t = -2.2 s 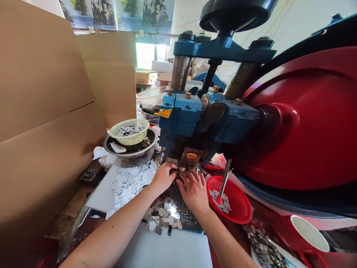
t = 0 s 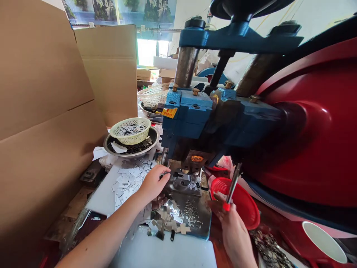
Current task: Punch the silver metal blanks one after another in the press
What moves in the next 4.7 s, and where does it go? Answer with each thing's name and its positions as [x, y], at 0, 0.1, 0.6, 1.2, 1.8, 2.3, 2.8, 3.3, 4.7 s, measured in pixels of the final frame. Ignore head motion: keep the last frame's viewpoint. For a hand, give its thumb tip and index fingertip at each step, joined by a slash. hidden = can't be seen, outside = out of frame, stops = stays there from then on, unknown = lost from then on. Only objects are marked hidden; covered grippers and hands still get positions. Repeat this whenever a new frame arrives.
silver metal blank: hidden hidden hidden hidden [154, 188] [162, 199] [172, 191] [177, 196] [182, 176]
left hand: [168, 174]/[171, 171] [165, 182]/[169, 180] [160, 231]/[168, 226] [155, 215]/[162, 212] [152, 190]/[156, 187] [158, 195]/[159, 191] [167, 191]/[169, 185] [171, 199]/[174, 191] [165, 190]/[169, 192]
right hand: [227, 202]/[214, 197] [239, 211]/[221, 203] [224, 204]/[215, 195] [189, 175]/[190, 176] [193, 203]/[190, 203] [189, 182]/[186, 184] [186, 174]/[184, 175] [187, 202]/[181, 200] [188, 199]/[184, 199]

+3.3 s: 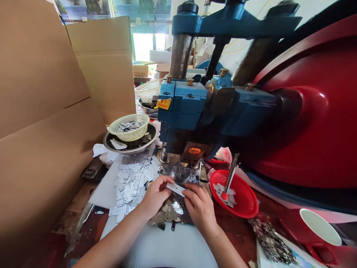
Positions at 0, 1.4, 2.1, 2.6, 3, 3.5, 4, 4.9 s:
silver metal blank: [176, 188] [181, 170] [181, 170] [181, 170] [181, 170] [181, 169] [183, 168] [183, 166]
left hand: [170, 191]/[173, 184] [165, 183]/[168, 185] [167, 194]/[169, 195] [167, 195]/[171, 196] [165, 193]/[170, 189] [167, 184]/[172, 182] [178, 166]/[179, 165] [176, 167]/[179, 164]
right hand: [186, 193]/[181, 192] [188, 191]/[184, 191] [195, 187]/[192, 185] [192, 185]/[190, 184] [191, 175]/[189, 175] [182, 173]/[180, 169] [185, 176]/[183, 169] [181, 176]/[181, 169]

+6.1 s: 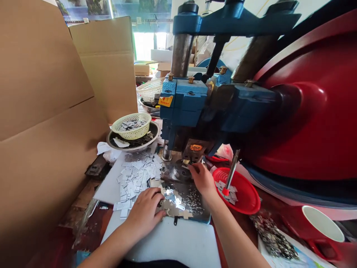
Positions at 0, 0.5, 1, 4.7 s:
left hand: [163, 211]/[164, 199] [169, 200]/[170, 196] [144, 190]/[145, 184] [146, 202]/[146, 192]
right hand: [190, 166]/[191, 167] [195, 194]/[192, 193] [191, 177]/[188, 178] [198, 222]/[200, 212]

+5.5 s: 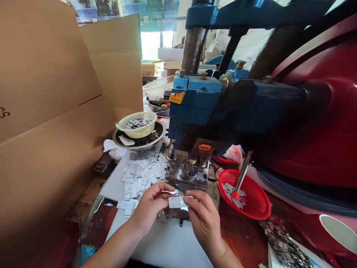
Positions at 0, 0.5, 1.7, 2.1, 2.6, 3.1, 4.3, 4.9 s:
silver metal blank: [177, 202] [188, 183] [189, 167] [189, 167] [189, 167] [189, 167] [187, 167] [192, 165]
left hand: [170, 201]/[172, 191] [186, 184]/[189, 185] [172, 189]/[174, 190] [170, 205]/[172, 203] [171, 198]/[174, 197] [172, 198]/[171, 190] [178, 172]/[180, 169] [186, 164]/[187, 163]
right hand: [190, 202]/[182, 198] [196, 186]/[193, 181] [208, 188]/[205, 186] [209, 195]/[205, 191] [204, 186]/[201, 182] [204, 186]/[200, 182] [192, 170]/[188, 167] [197, 172]/[193, 166]

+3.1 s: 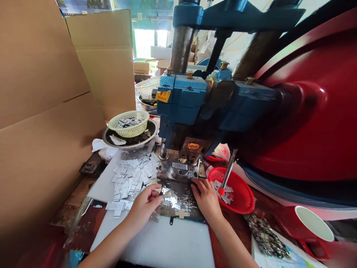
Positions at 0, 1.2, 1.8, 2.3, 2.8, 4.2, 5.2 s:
left hand: [162, 196]/[161, 188] [169, 171]/[171, 168] [177, 163]/[178, 162] [175, 163]/[177, 161] [175, 163]/[180, 161] [149, 216]/[152, 210] [154, 190]/[155, 190]
right hand: [194, 184]/[191, 180] [182, 169]/[179, 166] [187, 170]/[184, 164] [183, 172]/[181, 165] [182, 170]/[181, 165] [186, 165]/[187, 166] [184, 184]/[182, 185]

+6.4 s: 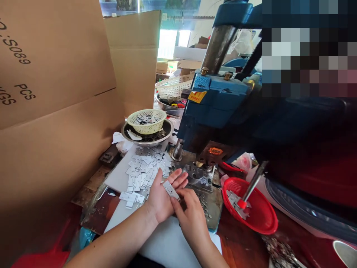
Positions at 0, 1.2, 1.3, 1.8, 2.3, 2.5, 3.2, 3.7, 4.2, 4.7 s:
silver metal blank: [171, 190] [194, 169] [194, 170] [194, 170] [194, 170] [194, 170] [196, 170] [196, 169] [220, 190] [226, 203]
left hand: [163, 168]/[179, 172] [184, 170]/[187, 168] [176, 182]/[179, 184] [171, 203]/[171, 204] [171, 202]/[172, 204] [174, 198]/[174, 202] [189, 165]/[192, 165] [189, 165]/[192, 164] [177, 163]/[180, 162] [190, 181]/[190, 163]
right hand: [175, 197]/[174, 194] [203, 176]/[202, 173] [205, 183]/[203, 181] [210, 188]/[207, 185] [208, 191]/[205, 189] [208, 186]/[205, 185] [199, 175]/[198, 168] [196, 177]/[195, 169] [228, 191]/[217, 184] [244, 205]/[227, 195]

